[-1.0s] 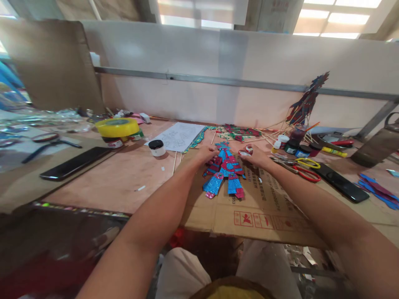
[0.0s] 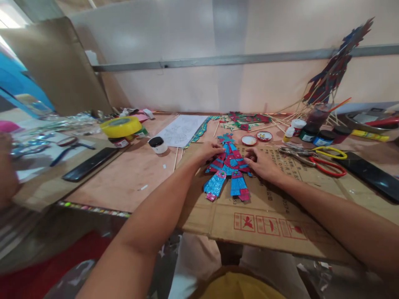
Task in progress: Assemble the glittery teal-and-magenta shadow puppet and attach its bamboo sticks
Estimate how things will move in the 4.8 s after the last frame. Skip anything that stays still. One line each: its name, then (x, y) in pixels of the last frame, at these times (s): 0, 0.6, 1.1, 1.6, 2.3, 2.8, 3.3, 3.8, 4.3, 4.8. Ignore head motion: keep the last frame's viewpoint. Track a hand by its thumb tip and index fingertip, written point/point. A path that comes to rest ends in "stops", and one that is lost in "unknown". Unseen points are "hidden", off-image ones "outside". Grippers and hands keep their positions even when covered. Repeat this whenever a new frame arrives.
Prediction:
teal-and-magenta shadow puppet: (229, 164) (233, 167) (235, 168) (237, 169) (239, 172) (238, 165) stops
left hand: (226, 152)/(223, 156) (230, 154)/(225, 155) (236, 155)/(231, 154) (239, 159)/(233, 157) (241, 160)/(238, 158) (237, 153)/(235, 149) stops
right hand: (244, 160)/(244, 158) (249, 160)/(248, 150) (245, 167)/(243, 153) (245, 164)/(244, 152) (245, 165)/(241, 157) (247, 153)/(246, 153) (244, 154)/(244, 158) (242, 161)/(243, 158) (244, 166)/(242, 156) (244, 162)/(242, 155)

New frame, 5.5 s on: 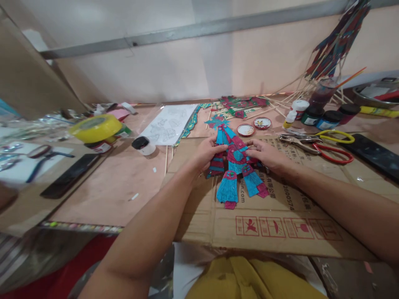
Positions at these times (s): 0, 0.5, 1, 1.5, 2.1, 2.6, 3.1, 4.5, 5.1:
left hand: (233, 147)/(229, 143) (232, 148)/(229, 142) (232, 148)/(228, 143) (232, 148)/(227, 143) (231, 149)/(227, 144) (230, 145)/(228, 143) (226, 153)/(226, 144) (221, 148)/(229, 134) (220, 133)/(230, 140)

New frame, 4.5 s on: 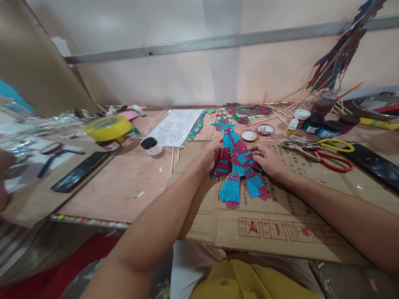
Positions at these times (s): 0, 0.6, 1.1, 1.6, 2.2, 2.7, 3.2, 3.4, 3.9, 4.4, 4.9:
left hand: (226, 151)/(233, 138) (225, 138)/(234, 144) (224, 134)/(230, 141) (224, 135)/(230, 142) (224, 134)/(232, 140) (223, 134)/(233, 139) (223, 134)/(232, 139) (223, 133)/(232, 139) (223, 134)/(232, 139) (222, 134)/(231, 140) (220, 135)/(220, 146)

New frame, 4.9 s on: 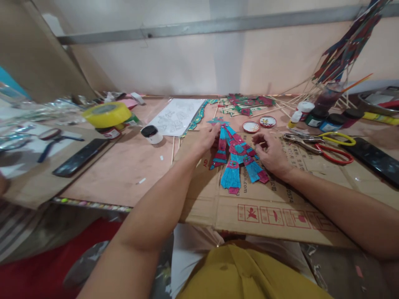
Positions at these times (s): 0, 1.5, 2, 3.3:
left hand: (222, 125)/(221, 136) (224, 135)/(222, 140) (227, 153)/(229, 141) (198, 121)/(200, 122)
right hand: (257, 147)/(253, 143) (268, 151)/(267, 144) (260, 155)/(258, 147) (269, 146)/(267, 142)

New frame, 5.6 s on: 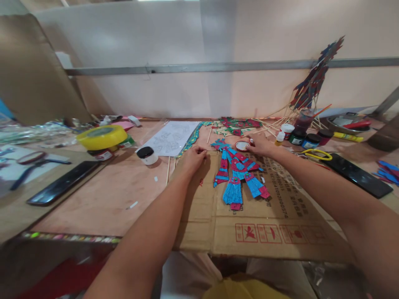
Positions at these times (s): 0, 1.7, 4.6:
small white lid with red rim: (243, 145) (263, 159) (264, 161)
right hand: (247, 147)/(245, 140) (264, 162)/(260, 153) (225, 129)/(224, 130)

